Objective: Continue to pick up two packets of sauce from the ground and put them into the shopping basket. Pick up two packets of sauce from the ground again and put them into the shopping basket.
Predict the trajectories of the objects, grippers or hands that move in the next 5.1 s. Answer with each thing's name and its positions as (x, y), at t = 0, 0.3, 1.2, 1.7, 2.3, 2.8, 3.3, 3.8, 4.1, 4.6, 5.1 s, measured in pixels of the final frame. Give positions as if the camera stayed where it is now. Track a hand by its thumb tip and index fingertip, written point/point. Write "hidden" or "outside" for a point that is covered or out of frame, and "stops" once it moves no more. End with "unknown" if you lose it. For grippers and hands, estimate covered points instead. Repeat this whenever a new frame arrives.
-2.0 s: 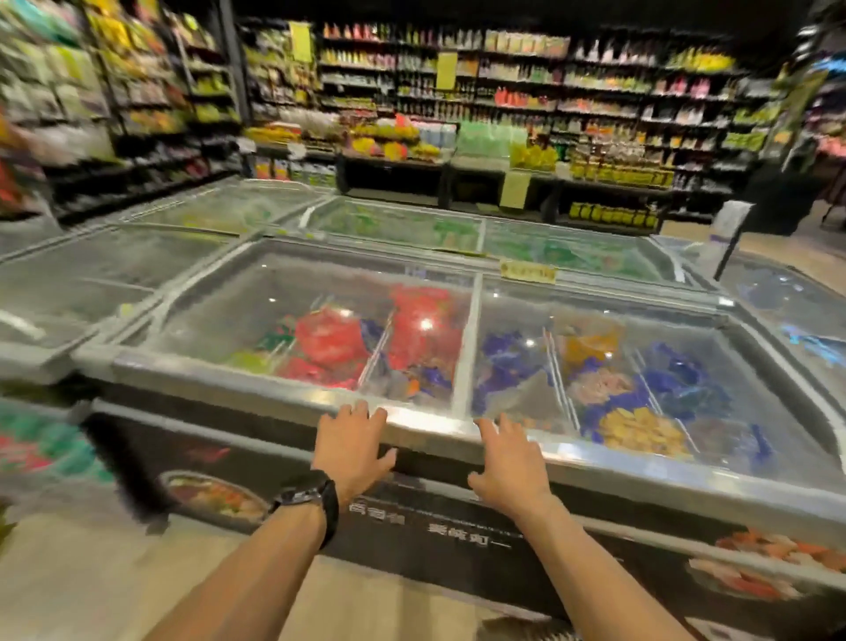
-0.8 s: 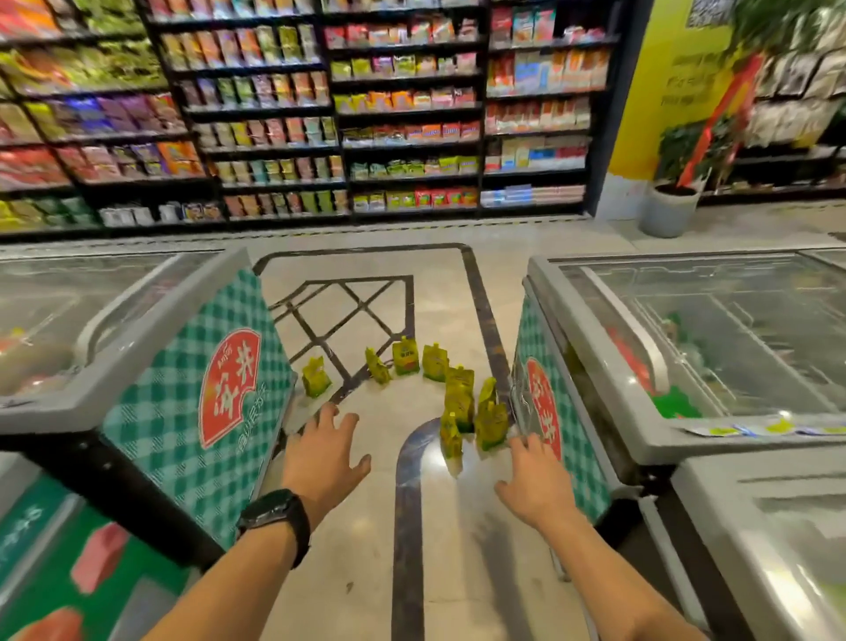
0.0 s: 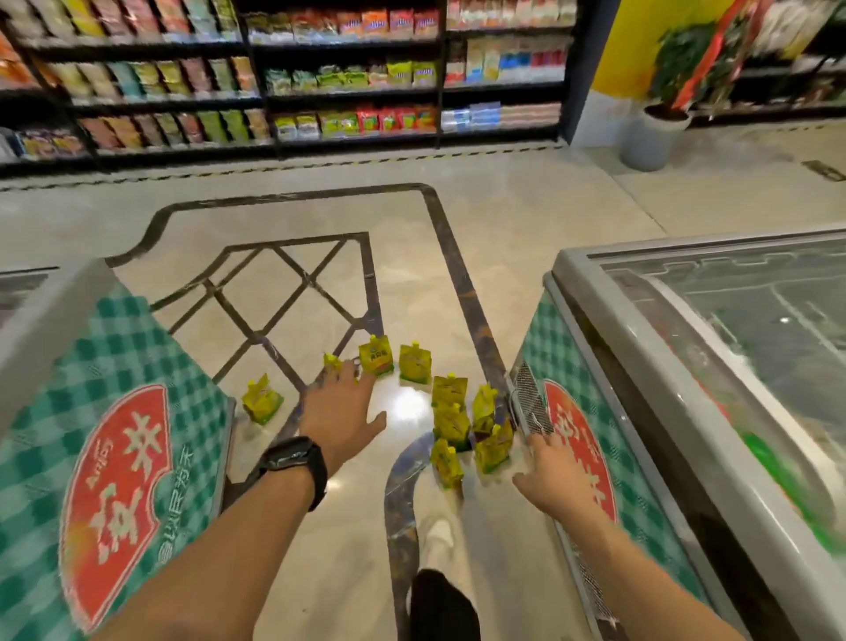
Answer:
yellow soybean paste pouch: (451, 423) (451, 423) (449, 421) (413, 419) (394, 423) (394, 423) (395, 425) (395, 424) (397, 425) (397, 417) (392, 420)
yellow soybean paste pouch: (447, 463) (447, 463) (447, 463) (447, 463) (447, 463) (447, 463) (444, 445) (431, 423) (442, 426) (442, 429) (435, 425)
left hand: (387, 409)/(371, 372) (396, 365)/(386, 343) (394, 404)/(394, 385) (390, 398)/(392, 380) (390, 408)/(392, 405) (386, 413)/(382, 413) (386, 423)/(387, 418) (388, 432)/(388, 417) (392, 435)/(387, 416) (390, 427)/(387, 410) (386, 422)/(387, 415)
right hand: (516, 470)/(527, 442) (462, 399)/(470, 386) (449, 418)/(454, 411) (419, 404)/(417, 407) (397, 415)/(399, 413) (422, 434)/(437, 430) (438, 440)/(438, 436) (426, 418)/(427, 401) (430, 438)/(437, 421) (429, 442)/(438, 425) (431, 432)/(430, 425)

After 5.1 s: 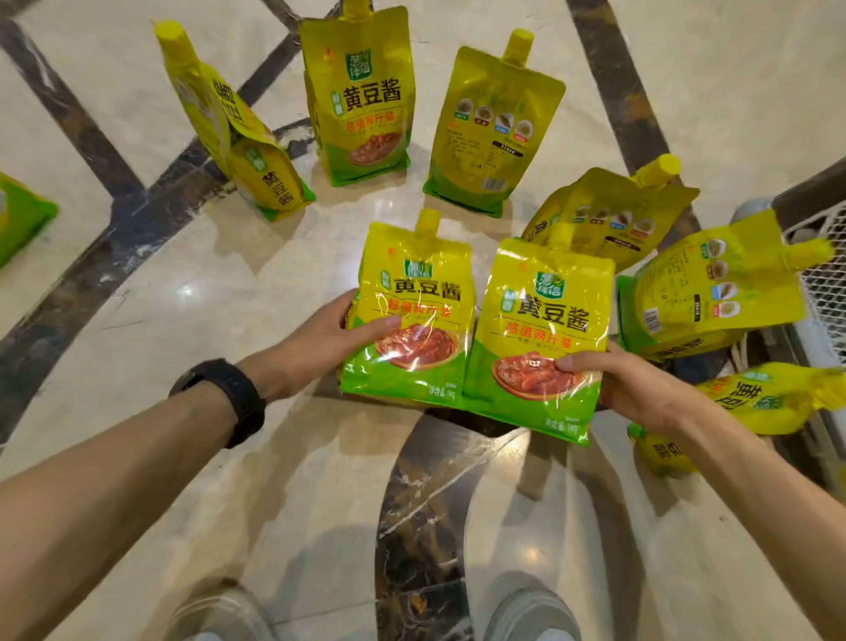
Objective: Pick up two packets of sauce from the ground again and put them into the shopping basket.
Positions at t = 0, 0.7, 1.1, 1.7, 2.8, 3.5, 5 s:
yellow soybean paste pouch: (411, 315) (403, 347) (398, 349) (397, 350) hidden hidden hidden
yellow soybean paste pouch: (541, 340) (507, 364) (506, 366) (506, 366) hidden hidden hidden
left hand: (398, 323)/(397, 297) (403, 328)/(365, 299) (362, 305)/(372, 292) (402, 357)/(364, 310) unknown
right hand: (552, 369)/(538, 341) (511, 371)/(501, 359) (514, 369)/(513, 357) (502, 383)/(506, 361) unknown

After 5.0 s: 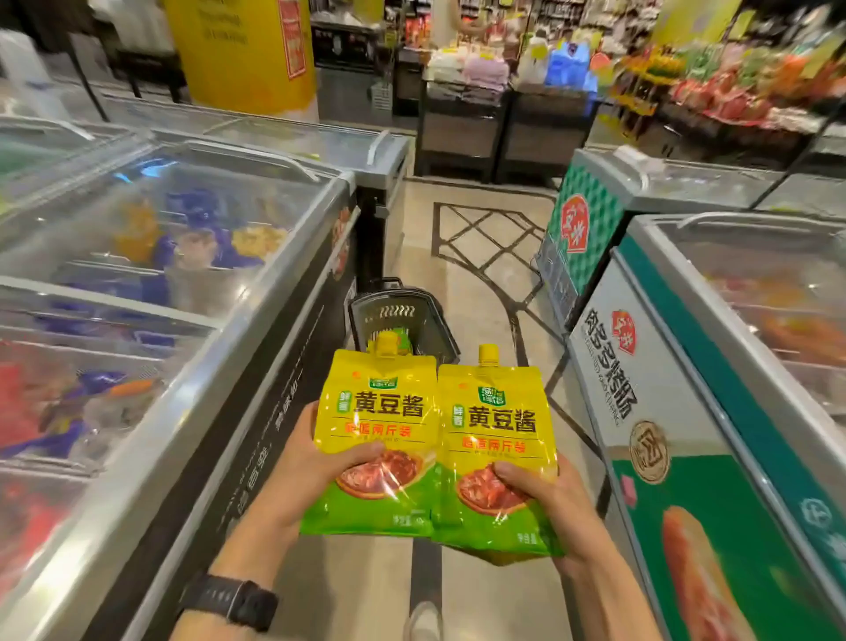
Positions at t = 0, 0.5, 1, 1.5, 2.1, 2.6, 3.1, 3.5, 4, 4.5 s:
yellow soybean paste pouch: (375, 441) (393, 343) (386, 314) (370, 348) (368, 355) (383, 353) (386, 354) (386, 346) (388, 357) (388, 357)
yellow soybean paste pouch: (494, 457) (475, 342) (443, 303) (416, 337) (417, 376) (422, 371) (423, 382) stops
left hand: (385, 456)/(351, 407) (416, 311)/(384, 305) (395, 275)/(375, 278) (381, 314)/(364, 311) (384, 321)/(360, 328) (391, 327)/(381, 342) (399, 338)/(394, 346) (404, 326)/(398, 318) (397, 341)/(395, 333) (402, 369)/(397, 363)
right hand: (486, 484)/(496, 446) (478, 324)/(479, 316) (439, 276)/(442, 278) (414, 317)/(417, 315) (412, 355)/(418, 359) (414, 362)/(411, 354) (417, 367)/(414, 363) (413, 366)/(411, 357) (412, 363)/(409, 354) (416, 375)/(414, 362)

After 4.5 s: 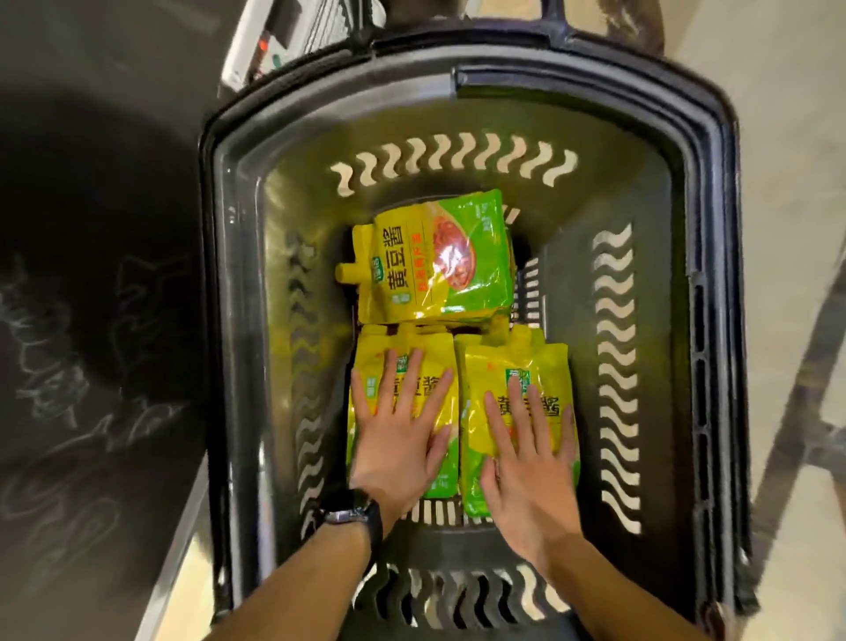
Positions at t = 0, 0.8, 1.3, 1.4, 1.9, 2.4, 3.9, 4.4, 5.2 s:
left hand: (447, 420)/(441, 368) (443, 573)/(393, 456) unknown
right hand: (490, 454)/(496, 393) (523, 551)/(537, 408) unknown

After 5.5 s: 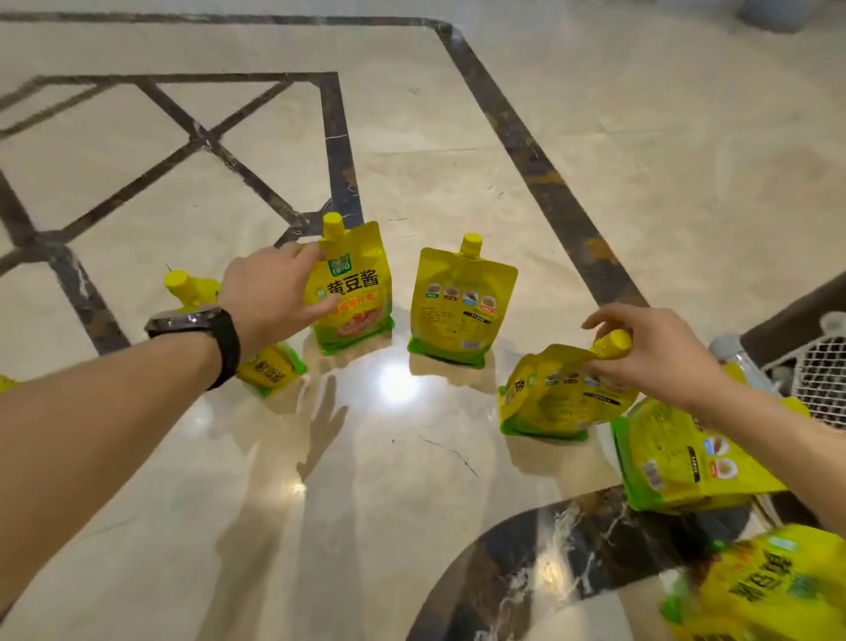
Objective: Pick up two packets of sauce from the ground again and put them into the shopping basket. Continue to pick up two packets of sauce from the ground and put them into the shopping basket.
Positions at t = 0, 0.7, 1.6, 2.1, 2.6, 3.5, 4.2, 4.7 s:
yellow soybean paste pouch: (460, 305) (468, 330) (403, 380) (394, 398) (388, 403) (391, 395) (363, 454) (367, 452)
yellow soybean paste pouch: (566, 391) (563, 397) (540, 404) (503, 389) (498, 403) (511, 389) (490, 432) (470, 450)
left hand: (343, 294)/(320, 255) (482, 295)/(476, 292) (391, 354)/(413, 340) (405, 361)/(396, 339) (384, 365)/(378, 366) (379, 386)/(367, 352) (362, 448)/(338, 429) (371, 458)/(343, 435)
right hand: (577, 373)/(584, 337) (585, 384)/(599, 381) (585, 372)/(562, 363) (484, 345)/(542, 297) (522, 395)/(514, 387) (507, 434)/(515, 398) (511, 443)/(499, 437) (466, 466)/(462, 445)

